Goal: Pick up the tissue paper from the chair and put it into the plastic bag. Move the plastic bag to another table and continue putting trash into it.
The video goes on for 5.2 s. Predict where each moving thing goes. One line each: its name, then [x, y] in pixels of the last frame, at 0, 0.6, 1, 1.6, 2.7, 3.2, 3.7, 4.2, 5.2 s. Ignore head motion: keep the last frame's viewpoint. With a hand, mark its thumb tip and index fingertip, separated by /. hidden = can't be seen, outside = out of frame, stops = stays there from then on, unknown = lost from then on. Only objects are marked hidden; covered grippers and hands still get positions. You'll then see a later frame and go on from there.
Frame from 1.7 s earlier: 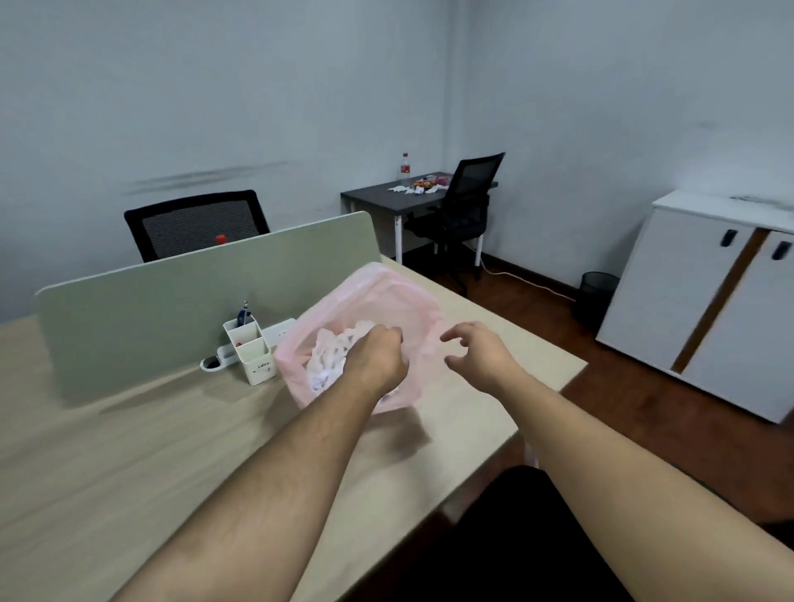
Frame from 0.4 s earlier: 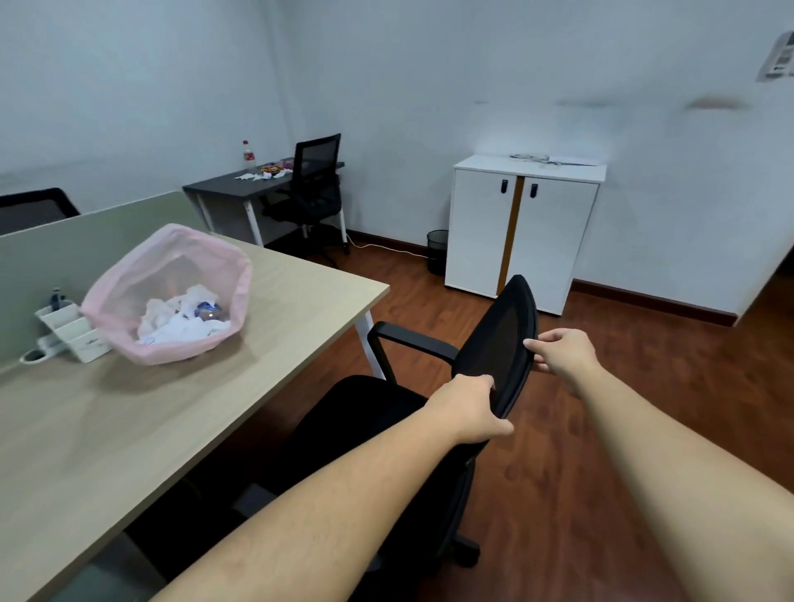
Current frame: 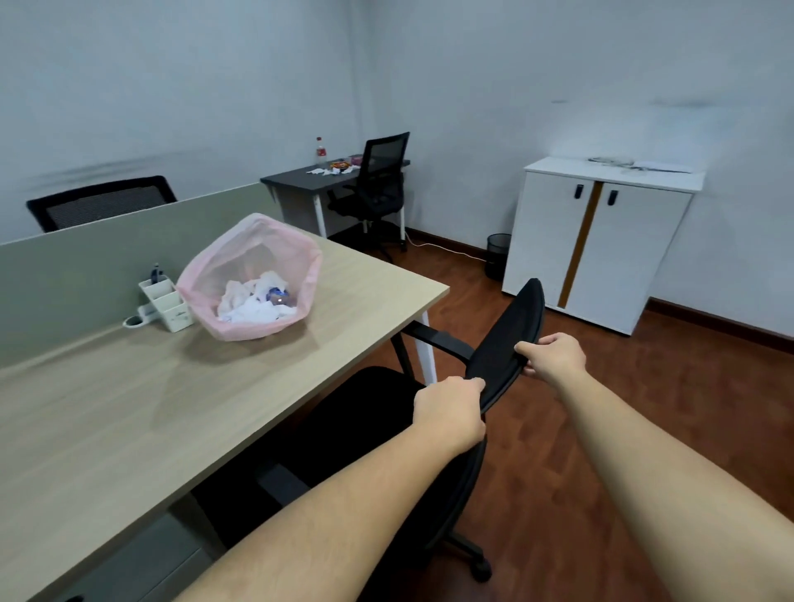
pink plastic bag: [252, 281] [252, 281] [252, 281] [252, 281] [264, 256] [380, 197] [493, 194] [467, 181] [354, 181]
black mesh office chair: [437, 428] [400, 408] [379, 395] [370, 390] [420, 319] [420, 319] hidden hidden hidden
left hand: [473, 412]/[478, 390] [399, 371]/[389, 356] [371, 350]/[360, 339] [340, 315]/[330, 324] [210, 284]/[213, 254] [330, 209]/[329, 179] [454, 190]/[455, 166] [437, 181]/[435, 162] [349, 176]/[336, 163]
right hand: [517, 346]/[534, 346] [439, 320]/[455, 322] [408, 302]/[430, 305] [389, 293]/[413, 278] [307, 258]/[308, 243] [426, 187]/[427, 174] [530, 188]/[535, 174] [502, 174]/[502, 163] [380, 158]/[373, 153]

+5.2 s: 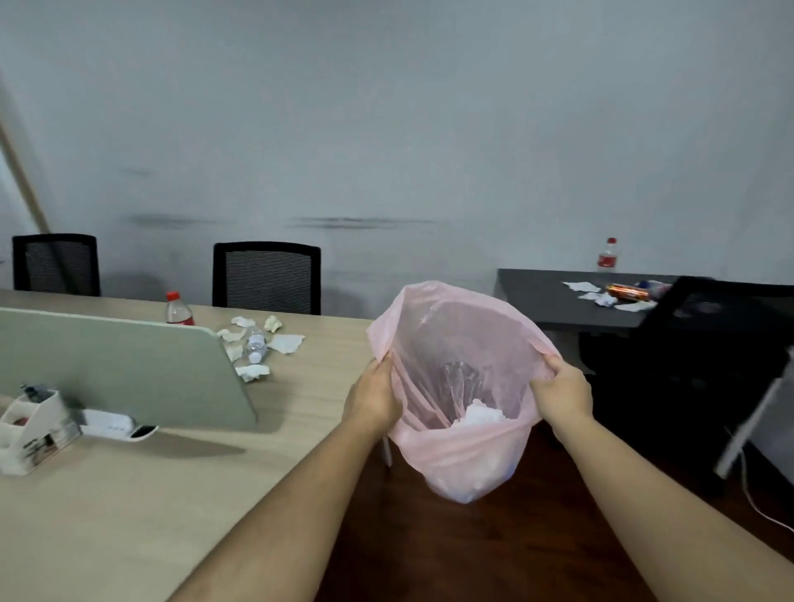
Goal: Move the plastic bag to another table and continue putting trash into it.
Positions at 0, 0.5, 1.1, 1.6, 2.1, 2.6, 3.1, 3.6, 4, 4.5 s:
pink plastic bag: [462, 387] [406, 307] [338, 281] [345, 305] [350, 302] [353, 309] stops
crumpled white tissue: hidden [205, 393] [205, 393] [205, 393] [205, 393] [205, 393] [205, 393] [210, 386] [230, 334] [369, 257]
folded white tissue: [252, 371] [252, 371] [252, 371] [252, 371] [252, 371] [252, 371] [252, 371] [250, 381] [247, 334] [374, 254]
flat white tissue: [285, 343] [285, 343] [285, 343] [285, 343] [285, 343] [285, 343] [285, 343] [286, 339] [266, 314] [369, 252]
left hand: [387, 392]/[388, 346] [358, 309]/[351, 279] [315, 281]/[303, 258] [329, 316]/[315, 288] [348, 301]/[339, 277] [325, 283]/[311, 266] [257, 354]/[223, 354] [241, 382]/[233, 383] [229, 332]/[227, 332] [370, 261]/[369, 253]
right hand: [542, 379]/[543, 352] [459, 287]/[457, 270] [392, 267]/[383, 254] [386, 288]/[378, 277] [392, 277]/[383, 265] [366, 261]/[358, 258] [278, 328]/[271, 320] [281, 348]/[278, 353] [278, 310]/[274, 309] [379, 245]/[374, 243]

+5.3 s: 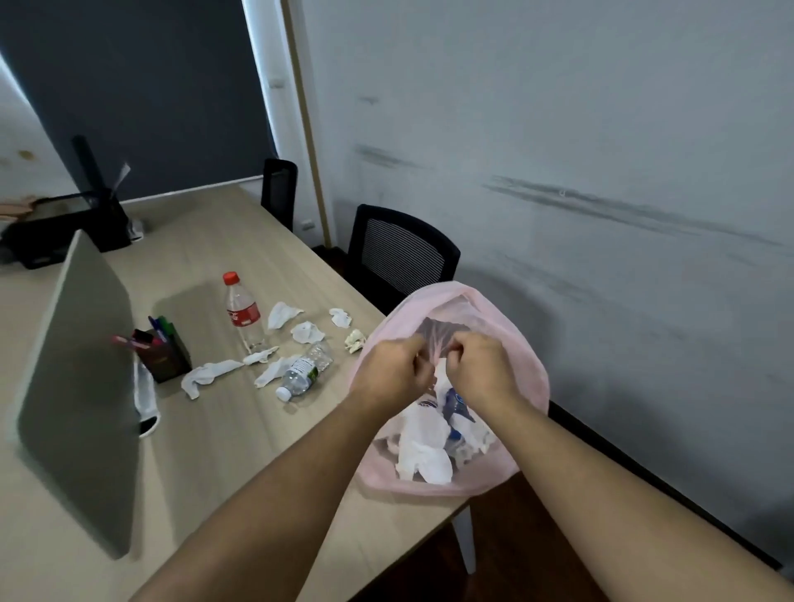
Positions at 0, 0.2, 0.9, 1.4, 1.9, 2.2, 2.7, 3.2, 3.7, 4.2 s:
clear water bottle with white cap: [301, 374] [300, 374] [296, 377] [308, 391] [304, 376] [300, 314] [485, 305] [462, 373] [424, 373] [269, 386]
long twisted white tissue: [208, 374] [208, 374] [208, 374] [218, 376] [257, 367] [249, 328] [398, 400] [423, 381] [391, 401] hidden
oblong white tissue: [275, 370] [275, 370] [275, 370] [275, 370] [258, 362] [243, 315] [402, 407] [425, 384] [391, 398] hidden
left hand: [419, 358]/[420, 362] [350, 324]/[350, 328] [235, 376]/[209, 359] [276, 379]/[263, 365] [249, 373]/[249, 374] [231, 313]/[232, 318] [414, 369]/[404, 367] [415, 373]/[419, 324] [391, 356]/[401, 321] [402, 417]/[407, 401]
right hand: [460, 352]/[450, 358] [395, 322]/[383, 327] [292, 369]/[283, 350] [309, 379]/[293, 355] [313, 361]/[296, 342] [310, 305]/[290, 279] [453, 343]/[485, 295] [446, 399]/[468, 352] [435, 379]/[424, 360] [508, 412]/[506, 388]

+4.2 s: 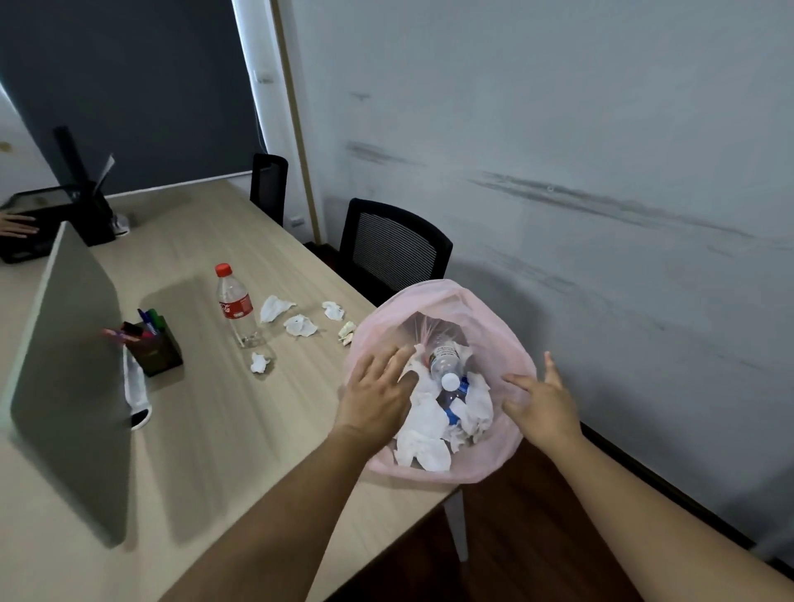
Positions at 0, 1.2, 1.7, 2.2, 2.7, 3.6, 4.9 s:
pink plastic bag: [440, 385] [254, 326] [244, 386] [228, 385] [225, 399] stops
small white tissue scrap: [258, 362] hidden hidden hidden hidden [264, 372] [193, 351]
crumpled white tissue: [300, 325] [300, 325] [300, 325] [300, 325] [300, 325] [307, 324] [254, 288]
small crumpled white tissue: [333, 310] [333, 310] [333, 310] [333, 310] [330, 308] [326, 304] [272, 268]
yellowish paper ball: [347, 333] [347, 333] [347, 333] [347, 333] [347, 333] [347, 333] [224, 358]
left hand: [400, 404]/[404, 388] [139, 316]/[113, 282] [220, 444]/[176, 425] [221, 430]/[165, 399] [339, 301]/[317, 274] [300, 346]/[277, 360] [250, 350]/[225, 347]
right hand: [502, 399]/[500, 375] [344, 289]/[319, 274] [305, 325]/[271, 304] [278, 321]/[236, 304] [329, 266]/[315, 259] [322, 323]/[311, 327] [282, 290]/[266, 292]

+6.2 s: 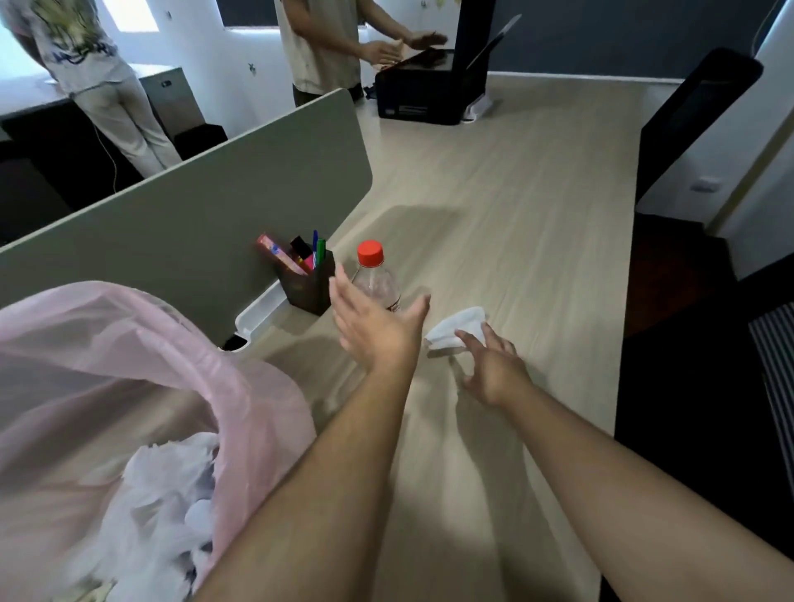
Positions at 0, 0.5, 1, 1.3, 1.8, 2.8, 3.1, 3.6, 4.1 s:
pink plastic bag: [143, 447] [143, 447] [143, 447] [143, 447] [143, 447] [203, 468] [294, 430] [434, 319] [439, 366]
cola bottle with red cap: [375, 285] [398, 318] [451, 298] [183, 231] [144, 380] [379, 361] stops
triangular white tissue: [455, 329] [473, 375] [493, 399] [232, 431] [102, 521] hidden hidden hidden hidden
left hand: [427, 292]/[340, 265] [426, 311]/[395, 297] [485, 339]/[427, 289] unknown
right hand: [458, 367]/[460, 329] [451, 392]/[456, 407] [530, 400]/[521, 400] [284, 448]/[251, 484] [126, 553]/[112, 512] [296, 500]/[289, 442] [433, 428]/[440, 333] [603, 322]/[612, 240] [616, 400]/[602, 307]

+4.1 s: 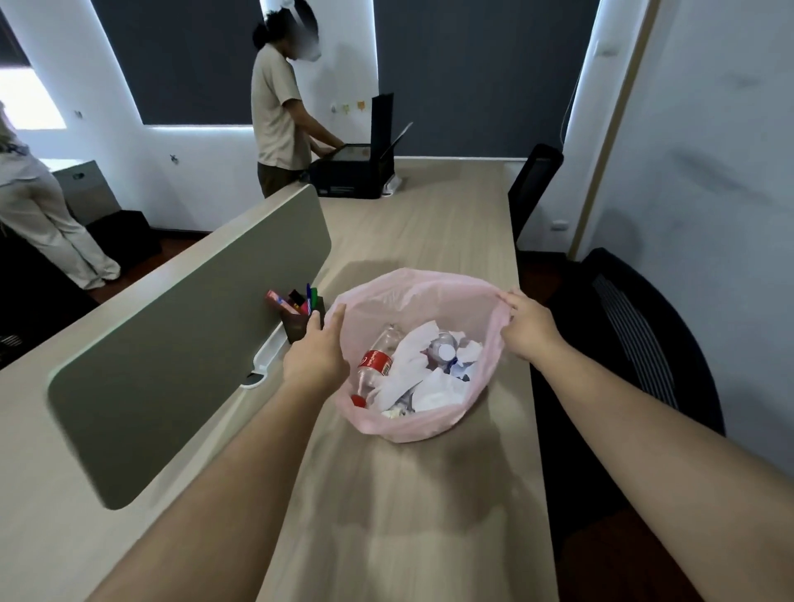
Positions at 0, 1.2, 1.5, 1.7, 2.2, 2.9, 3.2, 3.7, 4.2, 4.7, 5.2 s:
black mesh office chair: [627, 366] [609, 383] [686, 416] [743, 437] [774, 469] stops
square white tissue: hidden [671, 451] [671, 451] [671, 451] [671, 451] [671, 451] [671, 451] [668, 454] [663, 439] [706, 376] [614, 420]
wide white tissue: hidden [671, 511] [671, 511] [671, 511] [671, 511] [671, 511] [671, 511] [654, 517] [663, 488] [729, 403] [633, 405]
tiny white tissue scrap: hidden hidden outside outside outside [637, 472] [631, 468] [672, 462] [674, 432] [750, 398] [620, 438]
small white tissue wad: hidden hidden hidden hidden outside [679, 585] [669, 554] [672, 520] [690, 502] outside outside
left hand: [330, 362]/[339, 299] [792, 503]/[770, 426] outside outside outside [617, 502]/[617, 481] [600, 476]/[608, 480] [647, 470]/[645, 468] [639, 438]/[642, 443] [662, 382]/[662, 380] [551, 412]/[554, 406]
right hand: [518, 327]/[503, 288] [789, 386]/[786, 356] outside outside outside [686, 574]/[673, 558] [683, 543]/[676, 548] [670, 513]/[662, 513] [689, 491]/[680, 493] [769, 414]/[761, 413] [672, 415]/[677, 417]

